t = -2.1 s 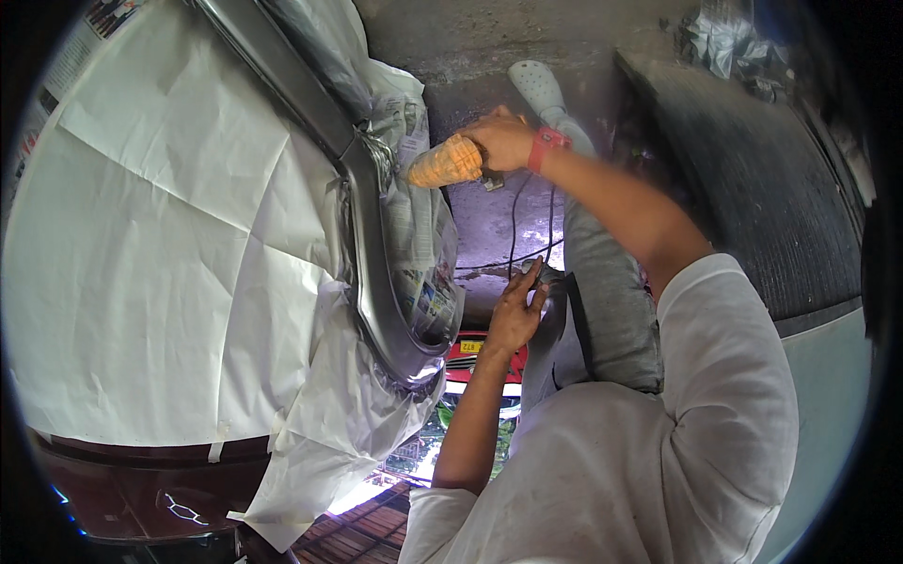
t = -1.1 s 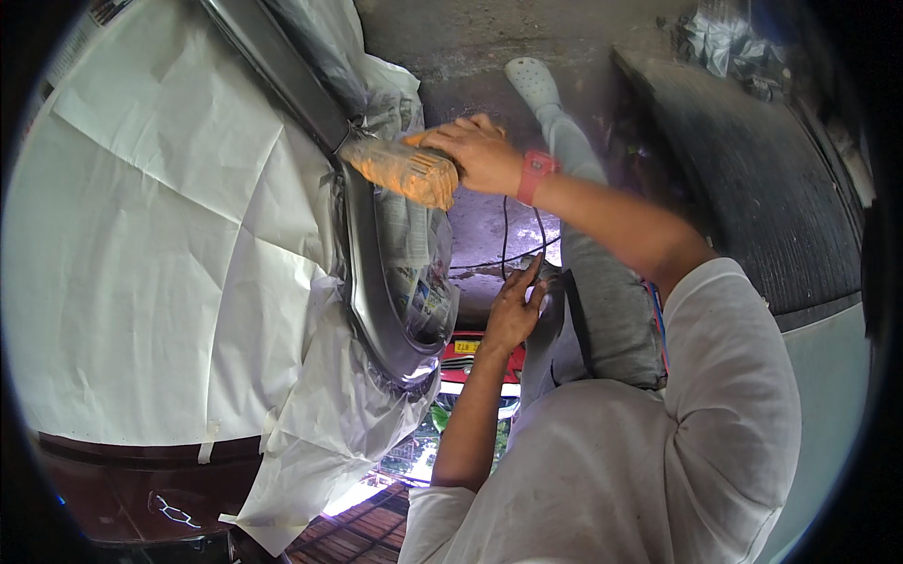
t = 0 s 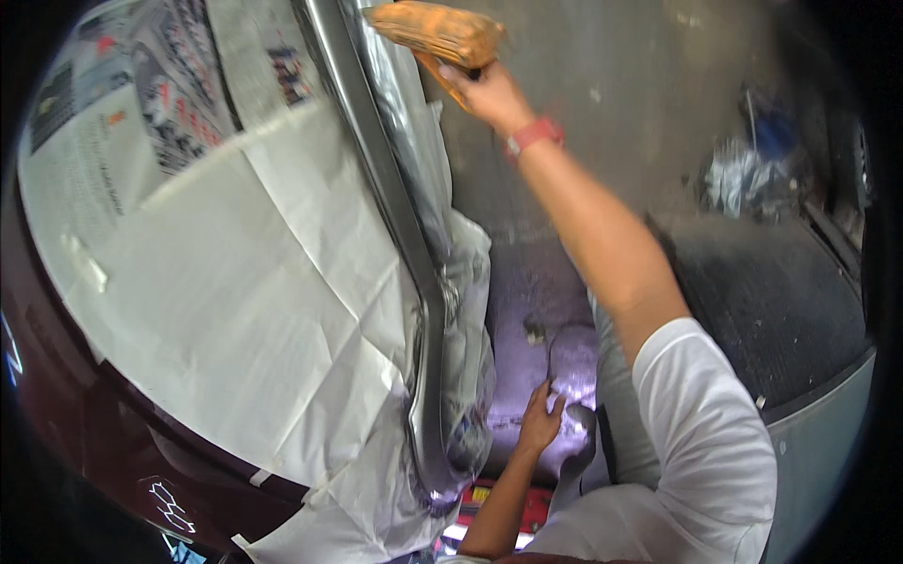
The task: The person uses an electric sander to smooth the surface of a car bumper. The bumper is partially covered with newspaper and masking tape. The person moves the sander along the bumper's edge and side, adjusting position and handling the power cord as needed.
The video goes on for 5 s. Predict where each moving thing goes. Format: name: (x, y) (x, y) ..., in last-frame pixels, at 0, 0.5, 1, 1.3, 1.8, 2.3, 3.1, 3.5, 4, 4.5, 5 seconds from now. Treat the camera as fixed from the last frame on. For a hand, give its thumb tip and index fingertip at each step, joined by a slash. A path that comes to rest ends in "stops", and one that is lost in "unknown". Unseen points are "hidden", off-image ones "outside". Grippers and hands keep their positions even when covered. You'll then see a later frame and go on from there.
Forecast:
orange electric power tool: (440, 32) (489, 245) (423, 147) outside outside hidden hidden hidden hidden hidden outside
black power cord: (550, 381) (481, 429) (454, 430) (445, 374) (456, 206) outside outside outside outside outside (698, 107)
left hand: (562, 396)/(549, 377) (481, 435)/(477, 434) (454, 439)/(451, 432) (450, 386)/(448, 375) (446, 227)/(456, 227) outside/(448, 0) outside outside outside outside (714, 101)/(707, 111)
right hand: (442, 73)/(455, 61) (501, 266)/(503, 241) (447, 176)/(449, 140) (398, 19)/outside outside unknown

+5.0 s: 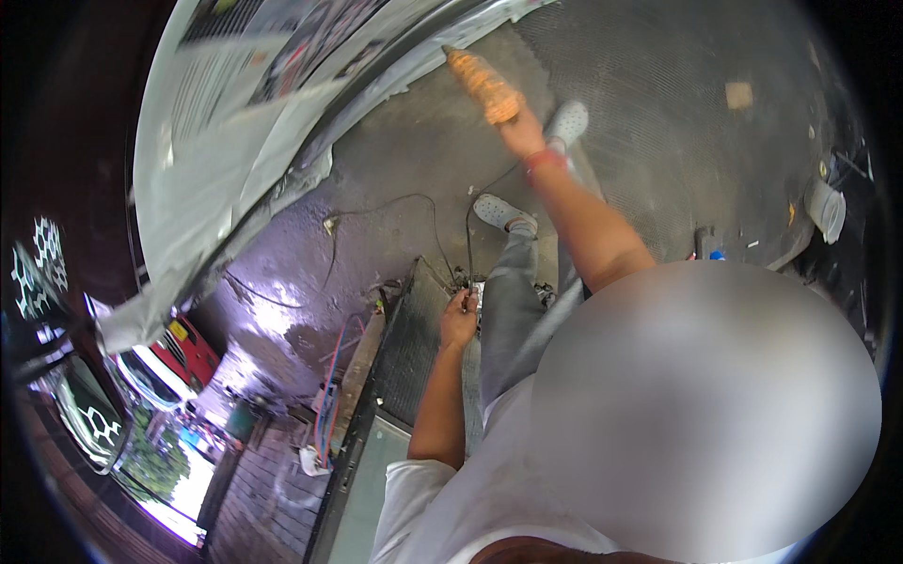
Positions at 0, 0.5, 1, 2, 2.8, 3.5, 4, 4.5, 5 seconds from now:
orange electric power tool: (484, 85) (340, 185) (368, 144) hidden hidden hidden hidden hidden hidden
black power cord: (468, 286) (480, 323) (492, 322) (567, 167) (615, 81) (616, 85) (614, 94) (603, 117) (614, 135)
left hand: (475, 294)/(472, 290) (488, 329)/(491, 323) (499, 328)/(499, 322) (567, 174)/(560, 169) (618, 86)/(607, 81) (621, 92)/(607, 85) (620, 102)/(608, 97) (608, 124)/(596, 117) (617, 141)/(604, 135)
right hand: (487, 115)/(509, 90) (353, 206)/(360, 176) (378, 168)/(382, 146) (775, 21)/(777, 24) unknown

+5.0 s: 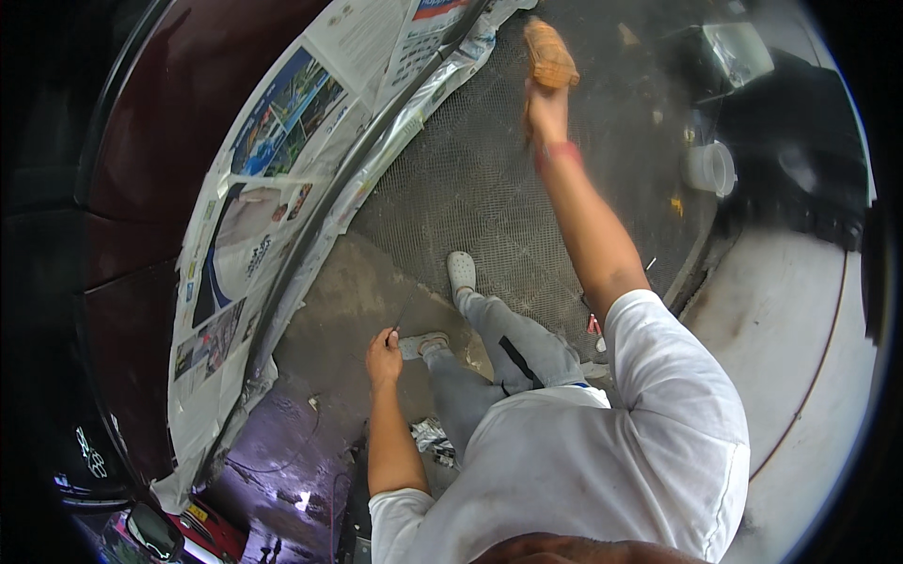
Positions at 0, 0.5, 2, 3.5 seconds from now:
orange electric power tool: (549, 55) (462, 120) (291, 338) (257, 404)
black power cord: (395, 327) (417, 349) (328, 538) (304, 537)
left hand: (395, 333)/(392, 329) (417, 355)/(413, 351) (320, 532)/(320, 535) (299, 529)/(299, 531)
right hand: (528, 82)/(551, 73) (470, 142)/(475, 131) (302, 352)/(300, 339) (272, 414)/(266, 404)

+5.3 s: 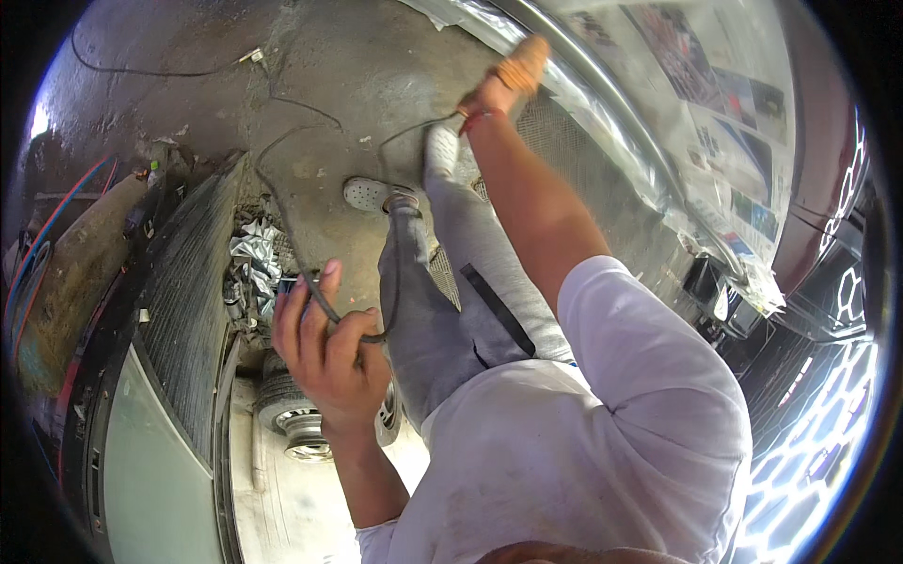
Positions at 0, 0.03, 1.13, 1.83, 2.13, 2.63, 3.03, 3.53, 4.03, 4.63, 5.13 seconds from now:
orange electric power tool: (522, 66) (505, 52) (668, 225) (657, 221) (615, 168) (472, 49) outside (503, 55) (639, 198) (674, 231) (611, 129)
black power cord: (339, 323) (341, 328) (560, 240) (532, 245) (474, 283) (429, 274) (412, 264) (433, 270) (481, 268) (504, 242) (374, 333)
left hand: (352, 326)/(363, 321) (354, 330)/(363, 324) (559, 249)/(563, 231) (535, 257)/(535, 239) (481, 293)/(476, 280) (444, 289)/(433, 270) (436, 285)/(420, 264) (449, 289)/(437, 269) (485, 278)/(482, 264) (497, 242)/(488, 230) (298, 312)/(275, 262)
right hand: (488, 65)/(504, 67) (475, 59)/(489, 58) (654, 225)/(656, 224) (645, 217)/(646, 217) (600, 172)/(604, 168) (442, 65)/(457, 58) (295, 5)/outside (474, 68)/(485, 63) (622, 200)/(626, 200) (659, 221)/(660, 221) (586, 134)/(591, 132)

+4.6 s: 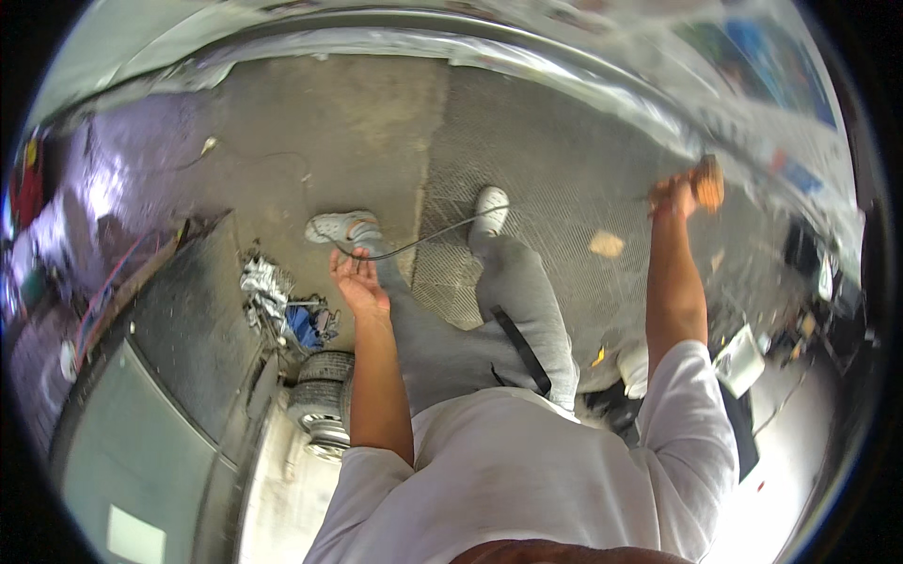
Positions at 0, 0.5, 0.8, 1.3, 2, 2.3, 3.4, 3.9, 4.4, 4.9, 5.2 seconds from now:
orange electric power tool: (705, 183) (478, 65) (293, 61) (143, 104) (35, 175) (33, 184) hidden hidden hidden (63, 166) (41, 170)
black power cord: (364, 257) (167, 338) (90, 341) (33, 330) hidden hidden hidden hidden hidden hidden hidden
left hand: (344, 259)/(341, 248) (130, 323)/(130, 302) (72, 338)/(72, 318) (23, 329)/(25, 311) unknown
right hand: (676, 174)/(681, 173) (443, 91)/(465, 83) (278, 90)/(292, 81) (141, 134)/(149, 119) (35, 199)/(41, 178) (38, 203)/(39, 184) (21, 209)/(26, 194) (25, 204)/(27, 196) (22, 203)/(26, 196) (64, 156)/(72, 153) (46, 183)/(49, 175)

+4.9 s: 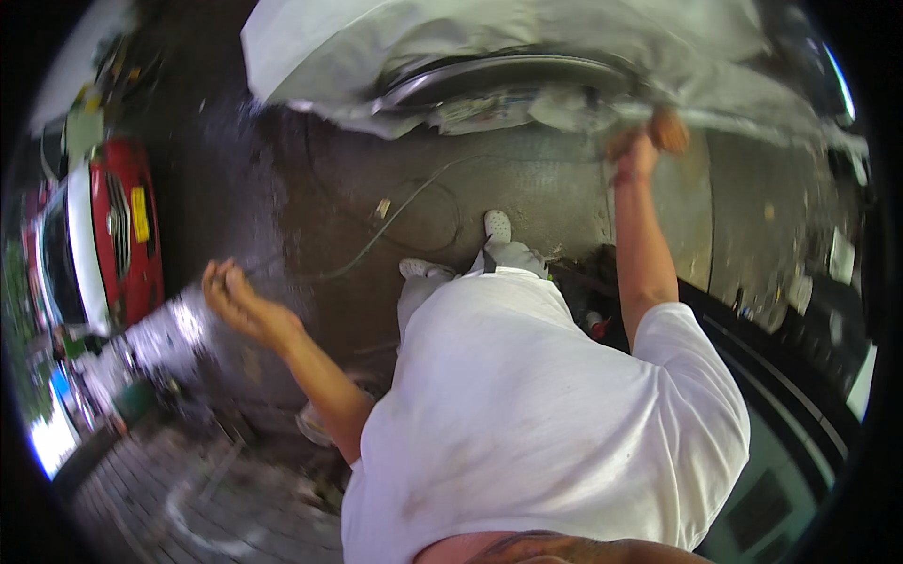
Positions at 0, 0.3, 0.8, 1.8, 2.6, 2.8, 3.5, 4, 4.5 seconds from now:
orange electric power tool: (666, 133) (569, 120) (401, 158) (314, 160) (204, 147) (196, 106) (180, 27) outside outside
black power cord: (261, 274) (210, 281) (121, 251) (86, 140) (91, 65) (99, 43) hidden hidden hidden
left hand: (229, 275)/(220, 263) (198, 275)/(189, 262) (99, 243)/(97, 226) (84, 137)/(87, 132) (89, 60)/(92, 56) (98, 38)/(102, 34) unknown
right hand: (634, 124)/(643, 127) (544, 146)/(562, 136) (380, 182)/(396, 171) (295, 160)/(312, 172) (201, 131)/(210, 140) (194, 95)/(201, 106) (182, 18)/(183, 29) outside outside

